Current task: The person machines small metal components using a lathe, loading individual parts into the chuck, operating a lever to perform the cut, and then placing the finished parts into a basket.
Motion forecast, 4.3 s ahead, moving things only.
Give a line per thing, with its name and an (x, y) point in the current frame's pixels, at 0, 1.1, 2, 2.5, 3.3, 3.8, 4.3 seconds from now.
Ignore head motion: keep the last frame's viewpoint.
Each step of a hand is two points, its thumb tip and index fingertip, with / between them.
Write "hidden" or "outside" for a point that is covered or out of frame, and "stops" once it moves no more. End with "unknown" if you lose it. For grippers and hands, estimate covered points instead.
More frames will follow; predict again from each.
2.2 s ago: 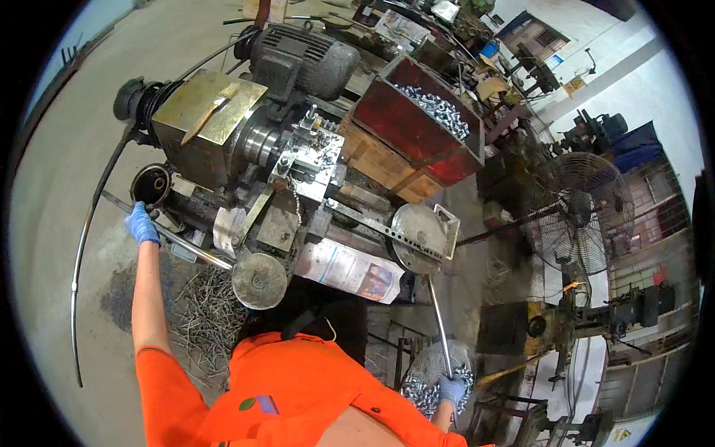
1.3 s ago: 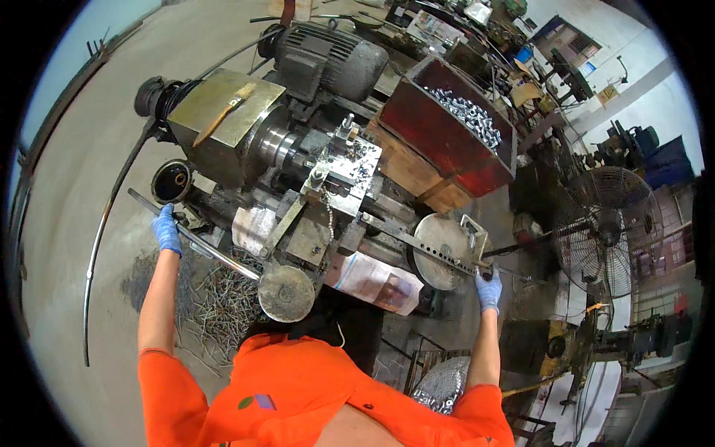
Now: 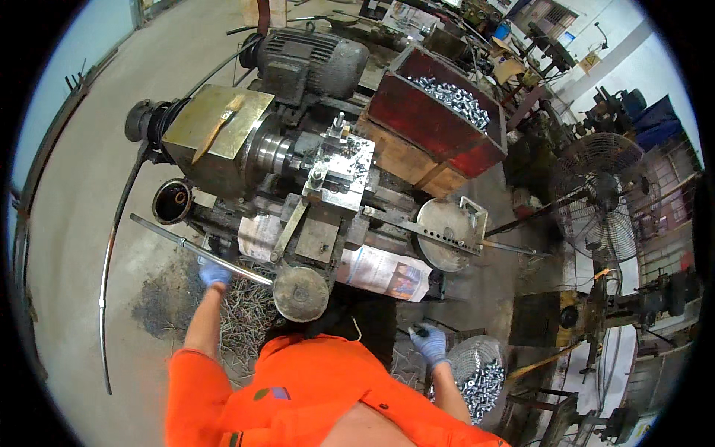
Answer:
long curved clamp lever: (114, 231) (139, 230) (124, 270) stops
wooden-handled brush: (218, 129) (218, 129) (218, 129) (201, 126) (293, 171) (231, 134) hidden
small metal part: (295, 162) hidden (407, 193) (417, 288) (421, 299) (430, 305) (447, 356)
left hand: (219, 257)/(213, 254) (146, 278)/(139, 291) (212, 154)/(196, 128) (198, 140)/(195, 130) (297, 177)/(295, 169) (224, 148)/(219, 136) (182, 133)/(173, 121)
right hand: (409, 332)/(417, 327) (273, 180)/(295, 166) (398, 201)/(410, 179) (405, 289)/(411, 279) (411, 299)/(416, 295) (423, 300)/(429, 298) (452, 352)/(454, 357)

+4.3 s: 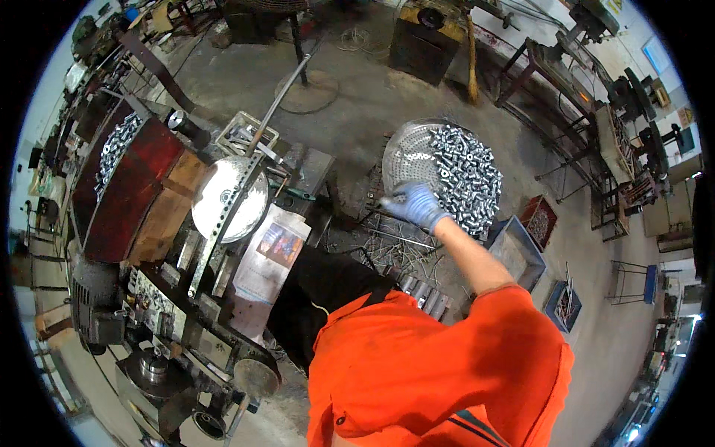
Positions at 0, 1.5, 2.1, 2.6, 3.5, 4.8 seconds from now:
straight steel carriage lever: (285, 89) (285, 89) (285, 89) (285, 89) (277, 86) (389, 117)
lathe carriage with tool post: (154, 304) (154, 304) (154, 304) (154, 304) (154, 304) (154, 320)
small metal part: hidden (208, 212) hidden hidden (179, 306) hidden
left hand: (151, 438)/(147, 439) (160, 429)/(153, 427) outside outside (253, 400)/(251, 400) (221, 436)/(227, 431)
right hand: (384, 203)/(395, 195) (184, 304)/(176, 296) (157, 372)/(152, 344) (142, 372)/(151, 355) (224, 161)/(234, 156) (446, 137)/(457, 131)

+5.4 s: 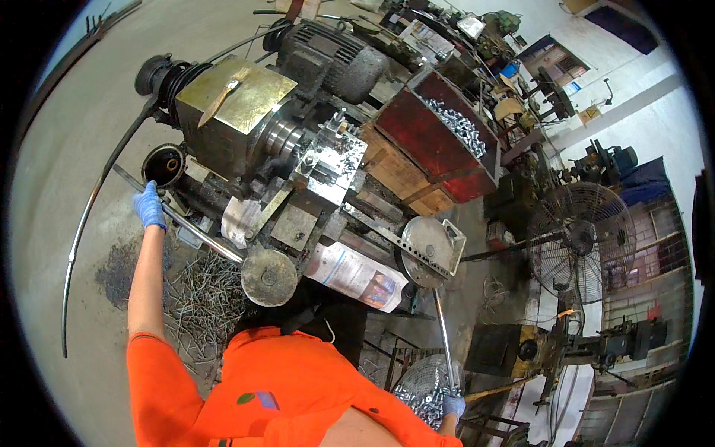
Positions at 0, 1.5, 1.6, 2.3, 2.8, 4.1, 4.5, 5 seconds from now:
straight steel carriage lever: (445, 341) (441, 342) (441, 343) (439, 343) (438, 346) (470, 318) (479, 268) (484, 275)
left hand: (152, 181)/(155, 188) (153, 180)/(157, 185) (152, 180)/(156, 185) (153, 179)/(156, 183) (152, 180)/(154, 183) (152, 184)/(156, 188) (140, 195)/(146, 202) (197, 229)/(188, 229)
right hand: (446, 395)/(453, 398) (442, 397)/(448, 403) (442, 397)/(448, 403) (438, 401)/(446, 407) (435, 399)/(444, 407) (468, 324)/(477, 325) (455, 280)/(474, 276) (427, 324)/(433, 326)

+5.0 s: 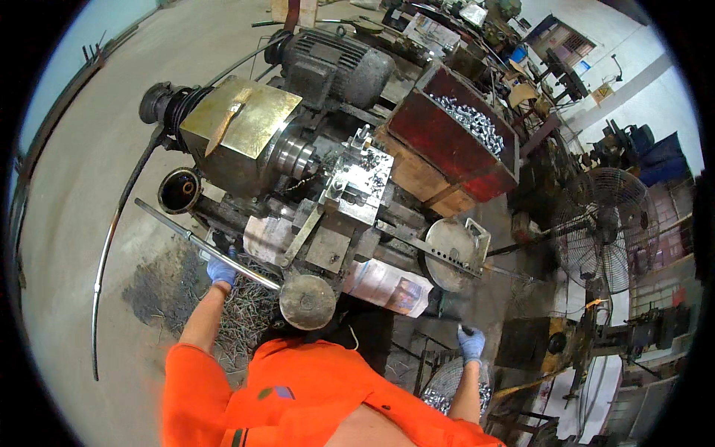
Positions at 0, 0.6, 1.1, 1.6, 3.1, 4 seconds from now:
long curved clamp lever: (115, 221) (115, 221) (115, 221) (115, 221) (143, 219) (135, 236)
small metal part: (313, 167) (313, 167) (313, 167) (313, 167) hidden (424, 283)
curly metal shaving: (297, 184) (297, 184) (286, 201) hidden hidden hidden
left hand: (223, 250)/(214, 251) (229, 228)/(227, 215) (254, 211)/(255, 200) (194, 337)/(189, 335) (140, 278)/(134, 291) (231, 155)/(223, 135)
right hand: (460, 327)/(465, 328) (461, 307)/(464, 307) (457, 321)/(461, 322) (441, 291)/(446, 287) (290, 171)/(317, 164) (410, 275)/(417, 267)

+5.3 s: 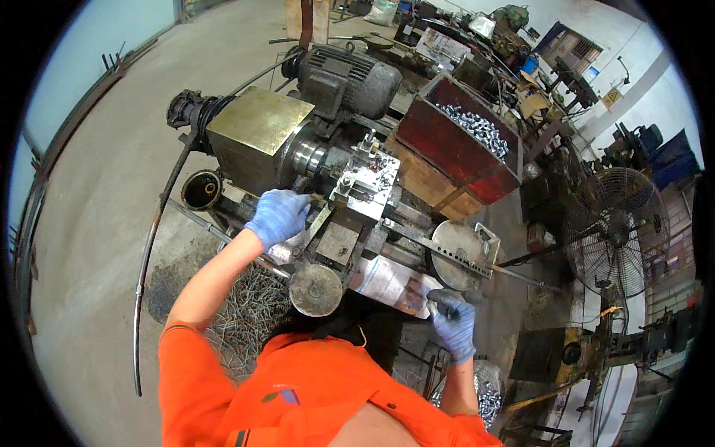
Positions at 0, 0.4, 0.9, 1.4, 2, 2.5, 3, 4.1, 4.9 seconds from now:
long curved clamp lever: (151, 237) (151, 237) (151, 237) (151, 237) (151, 237) (155, 229) (145, 242) (147, 205) (147, 205)
wooden-handled brush: (304, 200) (262, 123) (255, 127) stops
small metal part: hidden hidden hidden hidden (496, 319) (330, 172) stops
left hand: (309, 203)/(308, 195) (250, 148)/(248, 133) (235, 137)/(227, 122) (160, 138)/(161, 125) (125, 229)/(124, 233) (152, 274)/(143, 266) (151, 275)/(143, 268) (220, 251)/(216, 248) (175, 205)/(175, 210)
right hand: (430, 305)/(433, 297) (434, 314)/(439, 311) (467, 399)/(469, 405) (480, 380)/(485, 383) (493, 326)/(491, 323) (322, 194)/(340, 179) (310, 182)/(324, 172) (423, 204)/(434, 201) (513, 296)/(523, 289)

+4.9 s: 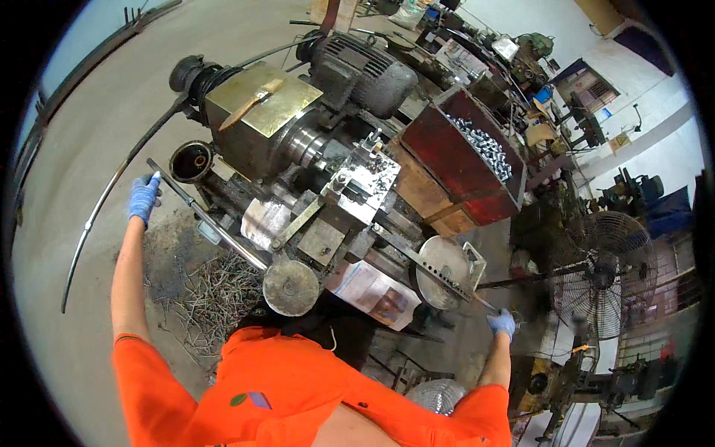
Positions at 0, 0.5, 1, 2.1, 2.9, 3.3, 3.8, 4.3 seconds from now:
straight steel carriage lever: (492, 308) (459, 359) (455, 364) (452, 363) (450, 365) (446, 366) stops
lathe carriage with tool post: (362, 183) (352, 178) (356, 177) (355, 174) (353, 175) (349, 174) stops
left hand: (158, 174)/(158, 179) (175, 175)/(178, 182) (177, 172)/(179, 180) (176, 171)/(178, 177) stops
right hand: (489, 318)/(500, 312) (459, 405)/(464, 410) (448, 413)/(457, 417) (446, 413)/(454, 420) (444, 415)/(450, 422) (442, 415)/(446, 422) (437, 417)/(444, 424) (436, 419)/(442, 425)

